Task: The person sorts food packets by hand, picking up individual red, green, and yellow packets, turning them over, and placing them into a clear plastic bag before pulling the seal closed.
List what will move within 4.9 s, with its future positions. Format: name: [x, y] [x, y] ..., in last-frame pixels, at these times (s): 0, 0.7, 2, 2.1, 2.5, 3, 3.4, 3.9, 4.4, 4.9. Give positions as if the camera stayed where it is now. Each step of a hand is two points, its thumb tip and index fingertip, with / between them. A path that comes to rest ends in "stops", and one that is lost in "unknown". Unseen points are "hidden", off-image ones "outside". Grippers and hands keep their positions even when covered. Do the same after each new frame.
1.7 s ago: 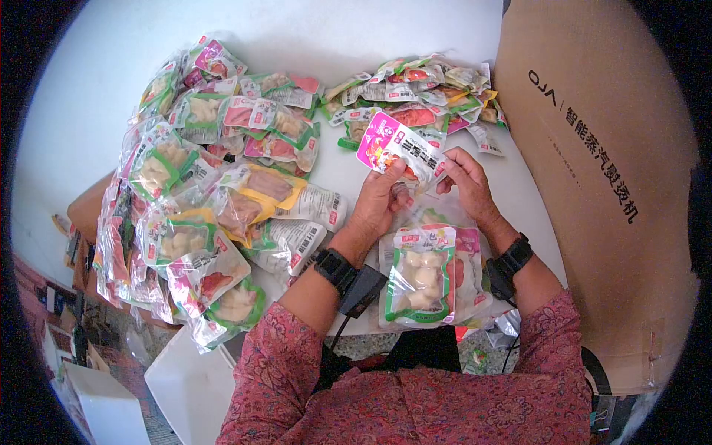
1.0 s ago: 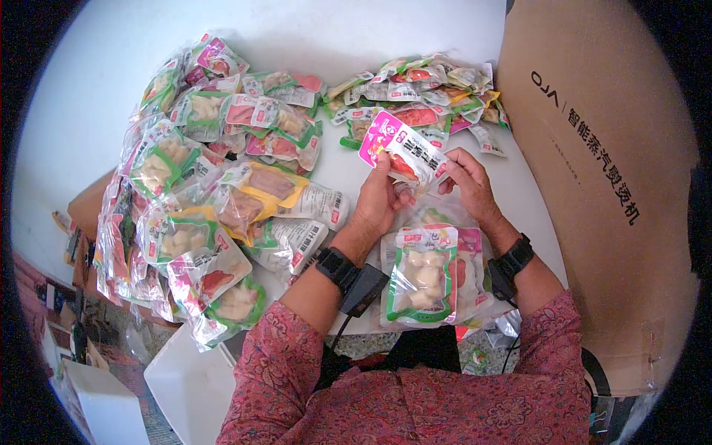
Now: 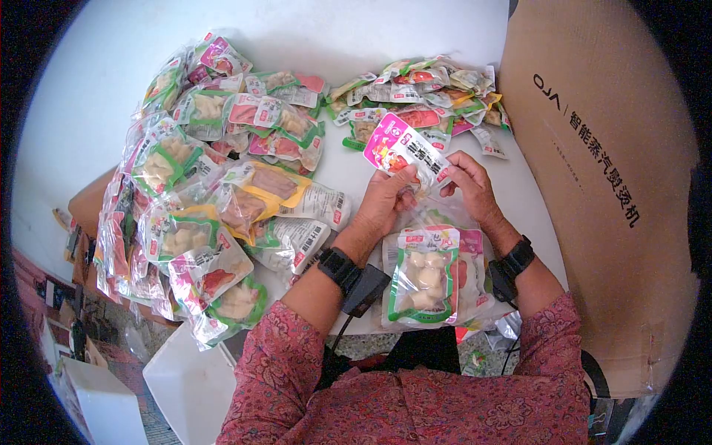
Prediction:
clear plastic zip bag of snacks: [437, 265] [437, 271] [458, 262] [457, 260] [460, 257] [465, 253] [466, 255] [459, 262] [447, 274] [434, 256]
pink and white snack packet: [407, 154] [439, 179] [448, 173] [446, 176] [457, 183] [464, 205] [461, 225] [471, 258] [456, 274] [441, 226]
left hand: [410, 166]/[410, 170] [434, 187]/[435, 180] [464, 168]/[455, 173] [464, 162]/[455, 165] [473, 163]/[468, 171] [490, 169]/[482, 173] [486, 155]/[479, 165] [485, 150]/[473, 162] [481, 156]/[467, 169] [413, 166]/[411, 182]
right hand: [450, 168]/[441, 169] [469, 150]/[448, 149] [471, 155]/[467, 132] [468, 160]/[462, 138] [477, 159]/[463, 144] [473, 169]/[452, 158] [472, 167]/[452, 171] [469, 227]/[461, 225] [468, 256]/[450, 247] [467, 154]/[457, 157]

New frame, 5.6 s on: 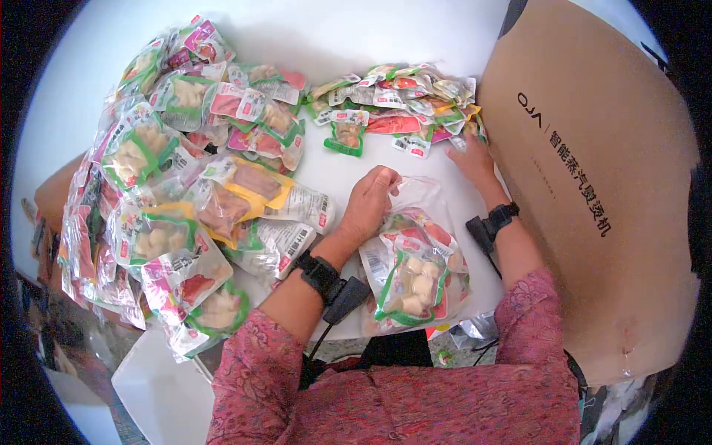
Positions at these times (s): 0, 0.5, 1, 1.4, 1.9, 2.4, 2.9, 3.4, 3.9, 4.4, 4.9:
pink and white snack packet: [462, 141] [417, 157] [400, 148] [407, 147] [398, 148] [398, 149] [404, 148] stops
right hand: [455, 149]/[467, 137] [443, 166]/[432, 153] [424, 159]/[415, 155] [426, 160]/[422, 161] [421, 171]/[415, 170] [423, 170]/[415, 168] [415, 178]/[410, 167] [423, 168]/[416, 173] [423, 169]/[411, 168] stops

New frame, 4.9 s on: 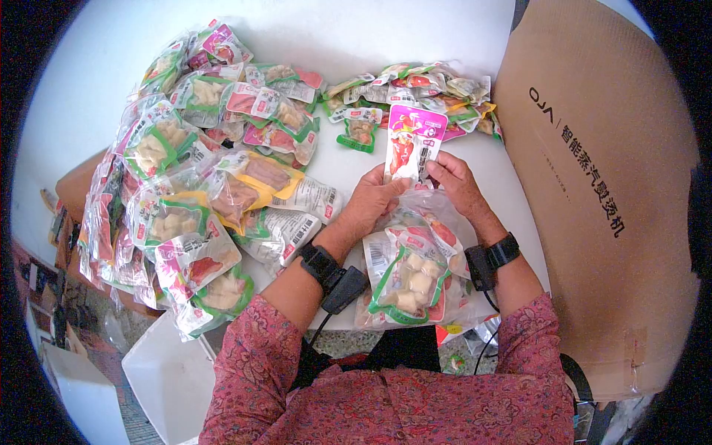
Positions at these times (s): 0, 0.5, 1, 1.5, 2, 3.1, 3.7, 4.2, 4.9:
clear plastic zip bag of snacks: [416, 260] [416, 260] [416, 265] [420, 264] [444, 266] [435, 263] [417, 261] [413, 253] [415, 244]
pink and white snack packet: [436, 230] [436, 230] [436, 232] [435, 232] [451, 236] hidden hidden hidden hidden
pink and white snack packet: [414, 147] [414, 147] [428, 168] [450, 157] [440, 158] [425, 247] [426, 238] [437, 235] [442, 227]
left hand: [407, 180]/[408, 171] [408, 181]/[408, 170] [401, 178]/[418, 172] [409, 173]/[411, 180] [457, 180]/[448, 184] [445, 158]/[433, 166] [383, 171]/[376, 158] [388, 184]/[384, 184] [393, 171]/[398, 175]
right hand: [429, 165]/[419, 164] [429, 166]/[419, 165] [455, 144]/[431, 131] [471, 136]/[463, 130] [466, 141]/[455, 126] [439, 182]/[422, 196] [436, 183]/[414, 184] [448, 183]/[431, 179] [408, 130]/[404, 128]

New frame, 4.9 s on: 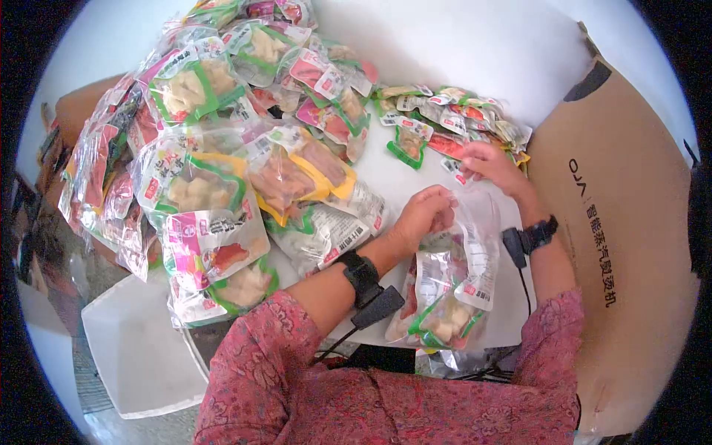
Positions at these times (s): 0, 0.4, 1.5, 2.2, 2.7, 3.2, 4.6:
clear plastic zip bag of snacks: [449, 274] [445, 279] [447, 291] stops
pink and white snack packet: [478, 265] [474, 261] [472, 276] stops
small green snack packet: [411, 141] [407, 140] [463, 183] [460, 175] [456, 176] [464, 174] [457, 178]
left hand: [449, 200]/[451, 205] [447, 203]/[450, 204] [453, 197]/[456, 186] [450, 198]/[452, 189] [449, 193]/[452, 191] [446, 190]/[452, 194] [436, 185]/[442, 179]
right hand: [467, 163]/[460, 159] [422, 134]/[422, 126] [485, 179]/[472, 171] [471, 190]/[464, 184] [468, 193]/[459, 187] [474, 190]/[469, 189] [472, 193]/[464, 182]

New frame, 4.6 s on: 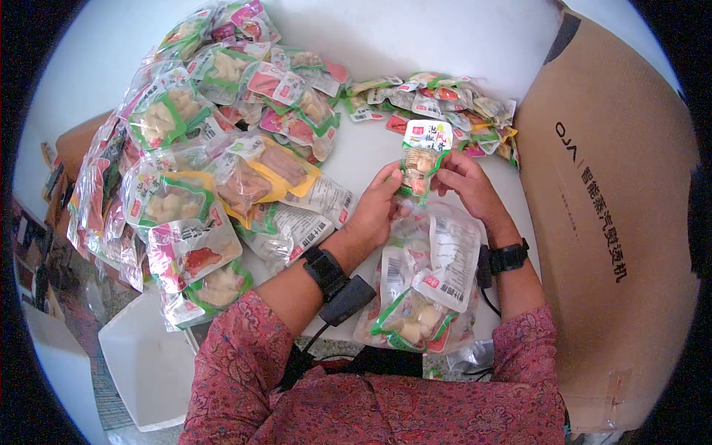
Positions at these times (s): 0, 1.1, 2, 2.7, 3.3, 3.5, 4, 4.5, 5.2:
clear plastic zip bag of snacks: [425, 278] [424, 282] [416, 275] [415, 277] [415, 275] [413, 276] [415, 286] [416, 296] [421, 290]
pink and white snack packet: [451, 264] [445, 261] [439, 254] [439, 254] [445, 254] [445, 257] [443, 268] [448, 277] [452, 273]
small green snack packet: [423, 160] [443, 183] [433, 180] [434, 184] [416, 217] [415, 224] [400, 246] [401, 262] [411, 251]
left hand: [400, 170]/[410, 164] [432, 185]/[431, 194] [417, 171]/[418, 175] [419, 176]/[413, 179] [418, 175]/[412, 177] [420, 177]/[412, 177] [420, 178]/[413, 180] [419, 176]/[415, 188] [427, 197]/[420, 207]
right hand: [440, 173]/[431, 163] [451, 164]/[443, 146] [444, 162]/[443, 146] [447, 165]/[442, 156] [428, 191]/[422, 175] [429, 207]/[419, 191] [415, 222]/[405, 210] [421, 222]/[415, 230] [450, 139]/[446, 130]

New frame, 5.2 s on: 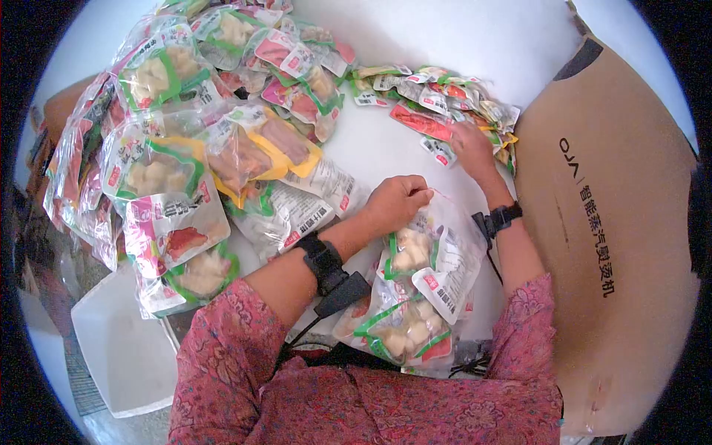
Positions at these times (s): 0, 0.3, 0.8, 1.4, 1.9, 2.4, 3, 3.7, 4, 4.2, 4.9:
pink and white snack packet: [449, 273] [451, 271] [450, 273] [443, 276] [434, 275] stops
green packet of pale strips: hidden hidden hidden [448, 155] [422, 157] [429, 160] [432, 165] [432, 170] stops
left hand: [432, 193]/[422, 202] [428, 181]/[422, 194] [427, 177]/[424, 196] [417, 172]/[408, 165] [419, 181]/[415, 160] [414, 166]/[418, 170] [419, 175]/[424, 178] [418, 172]/[416, 182] [419, 174]/[418, 183] [418, 174]/[420, 180] [418, 170]/[423, 173]
right hand: [456, 137]/[454, 127] [451, 150]/[445, 139] [443, 148]/[437, 139] [479, 148]/[468, 139] [443, 166]/[432, 159] [445, 159]/[434, 158] [445, 163]/[429, 163] [447, 165]/[427, 171] [456, 162]/[431, 168] [458, 162]/[432, 169] [452, 160]/[433, 170]

